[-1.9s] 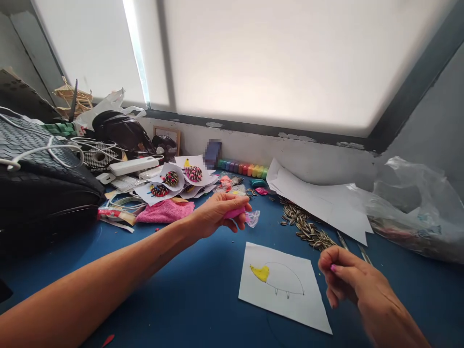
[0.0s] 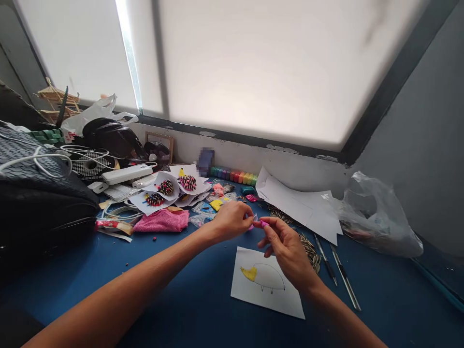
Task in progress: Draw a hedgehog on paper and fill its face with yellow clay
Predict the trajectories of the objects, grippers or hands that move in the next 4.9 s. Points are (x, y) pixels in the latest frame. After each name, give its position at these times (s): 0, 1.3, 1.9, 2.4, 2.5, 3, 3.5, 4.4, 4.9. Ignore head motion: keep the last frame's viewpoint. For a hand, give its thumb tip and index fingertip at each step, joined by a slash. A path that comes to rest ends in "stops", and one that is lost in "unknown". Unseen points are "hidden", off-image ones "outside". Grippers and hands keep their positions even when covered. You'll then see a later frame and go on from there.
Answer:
pink clay lump: (250, 227) hidden (235, 235) (241, 246) (241, 244) (246, 245) (241, 243) (226, 229) (239, 234)
small plastic bag of pink clay: (257, 222) (262, 225) (259, 233) (266, 247) (266, 245) (265, 239) (269, 238) (245, 220) (241, 207)
left hand: (251, 219)/(252, 222) (261, 227)/(266, 225) (265, 224)/(257, 238) (271, 246)/(269, 249) (271, 244)/(266, 248) (275, 239)/(266, 244) (270, 239)/(266, 241) (242, 218)/(238, 218) unknown
right hand: (262, 222)/(255, 221) (263, 228)/(255, 231) (272, 229)/(266, 227) (271, 245)/(279, 253) (274, 243)/(274, 246) (272, 242)/(265, 238) (277, 237)/(276, 231) (273, 238)/(271, 245) (269, 241)/(269, 250)

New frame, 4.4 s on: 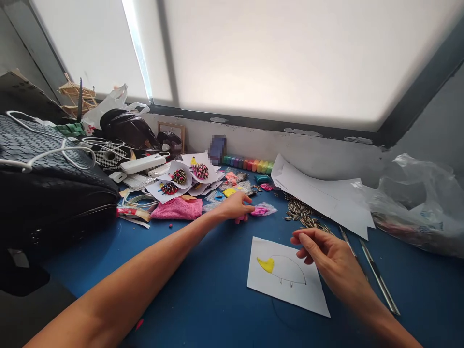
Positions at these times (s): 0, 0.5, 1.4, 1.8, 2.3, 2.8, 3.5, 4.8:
pink clay lump: (241, 218) (256, 225) (306, 246) (301, 246) (298, 246) (297, 256) (300, 255) (305, 262)
small plastic bag of pink clay: (262, 210) (257, 197) stops
right hand: (296, 231)/(292, 237) (291, 233)/(289, 242) (300, 246)/(290, 249) (299, 252)/(288, 248) (302, 248)/(294, 251) (306, 248)/(299, 260) (304, 248)/(296, 248) (304, 246)/(299, 261)

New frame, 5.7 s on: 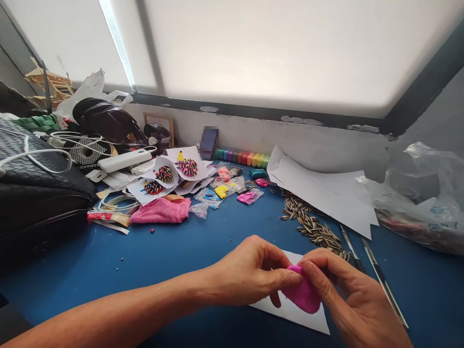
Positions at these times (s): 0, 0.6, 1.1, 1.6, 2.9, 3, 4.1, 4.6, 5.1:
pink clay lump: (302, 289) (305, 284) (304, 277) (296, 278) (292, 265) (292, 268) (290, 269) (291, 259) (289, 257)
left hand: (313, 282)/(302, 296) (301, 281)/(311, 286) (303, 272)/(299, 278) (310, 293)/(292, 284) (306, 266)/(300, 264) (308, 267)/(303, 267) (303, 255)/(304, 257) (304, 254)/(291, 256) (297, 246)/(290, 248)
right hand: (302, 262)/(299, 284) (300, 259)/(299, 281) (309, 257)/(297, 248) (300, 261)/(293, 275) (304, 264)/(295, 250) (301, 264)/(291, 248) (298, 261)/(291, 262) (300, 255)/(295, 272) (281, 272)/(281, 286)

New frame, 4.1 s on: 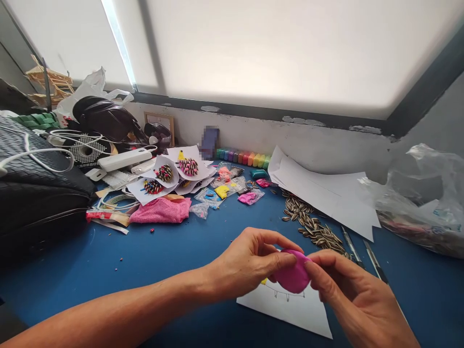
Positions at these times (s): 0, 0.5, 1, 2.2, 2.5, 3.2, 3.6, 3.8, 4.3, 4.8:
pink clay lump: (292, 272) (293, 262) (291, 259) (295, 275) (288, 274) (289, 275) (261, 226) (247, 220) (238, 252) (237, 259)
paper with hedgehog drawing: (283, 299) (283, 299) (283, 299) (283, 299) (283, 299) (283, 299) (283, 299) (283, 299) (278, 284) (273, 272)
black and clear pen: (352, 249) (352, 249) (352, 249) (352, 249) (352, 249) (352, 249) (352, 249) (344, 250) (318, 245) (295, 260)
left hand: (306, 257)/(307, 260) (307, 257)/(294, 258) (300, 249)/(292, 250) (262, 278)/(276, 247) (256, 287)/(278, 257) (288, 267)/(292, 260) (262, 217)/(262, 220) (250, 210)/(256, 212) (256, 248)/(260, 241) (253, 247)/(254, 242)
right hand: (301, 264)/(293, 264) (303, 257)/(298, 275) (283, 274)/(283, 289) (290, 263)/(292, 271) (287, 265)/(286, 262) (297, 261)/(290, 255) (358, 250)/(356, 260) (363, 258)/(360, 266) (320, 247)/(325, 264) (280, 263)/(283, 271)

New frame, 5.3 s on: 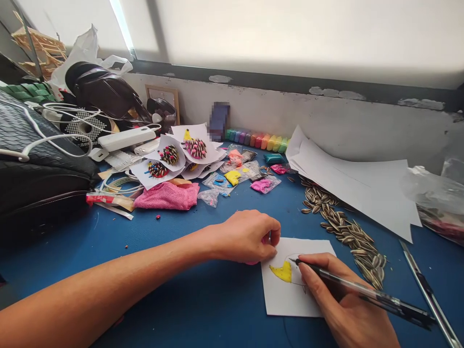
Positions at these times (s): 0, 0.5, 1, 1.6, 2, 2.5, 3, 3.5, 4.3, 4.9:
pink clay lump: (252, 262) (253, 257) (268, 226) hidden hidden hidden hidden hidden hidden hidden
black and clear pen: (362, 293) (368, 296) hidden (360, 285) (356, 284) (355, 284) (359, 283) (355, 283) (356, 283) (364, 286)
left hand: (269, 251)/(273, 252) (284, 239)/(274, 245) (271, 218)/(281, 219) (270, 248)/(280, 249) stops
right hand: (299, 264)/(296, 266) (301, 265)/(297, 264) (318, 265)/(308, 256) (303, 264)/(299, 263) (302, 266)/(297, 264) (302, 265)/(299, 265) (309, 263)/(304, 264) (302, 260)/(296, 259) (305, 262)/(300, 261) (309, 262)/(305, 263)

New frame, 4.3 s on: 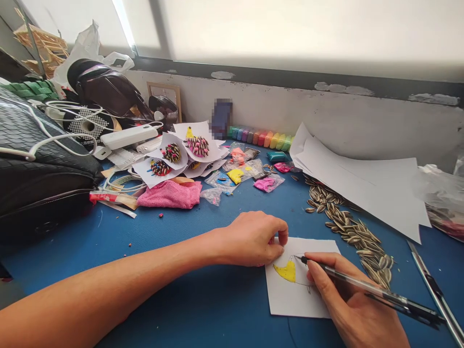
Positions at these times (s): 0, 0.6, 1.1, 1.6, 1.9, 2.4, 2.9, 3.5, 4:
paper with hedgehog drawing: (302, 278) (302, 278) (302, 278) (302, 277) (304, 278) (306, 276) stops
black and clear pen: (370, 290) (380, 293) (374, 289) (376, 291) (386, 287) (344, 280) (392, 329) (424, 311) (357, 279)
left hand: (275, 248)/(282, 248) (274, 247)/(282, 248) (275, 247)/(283, 247) (275, 247)/(282, 248) (275, 247)/(285, 243) (271, 245)/(283, 241) (270, 240)/(277, 235) (266, 238)/(270, 238) (265, 240)/(269, 237)
right hand: (310, 263)/(305, 262) (314, 263)/(310, 263) (314, 264)/(308, 261) (313, 264)/(308, 262) (329, 263)/(323, 261) (340, 256)/(321, 238) (346, 269)/(333, 260) (373, 258)/(358, 239) (339, 251)/(328, 242)

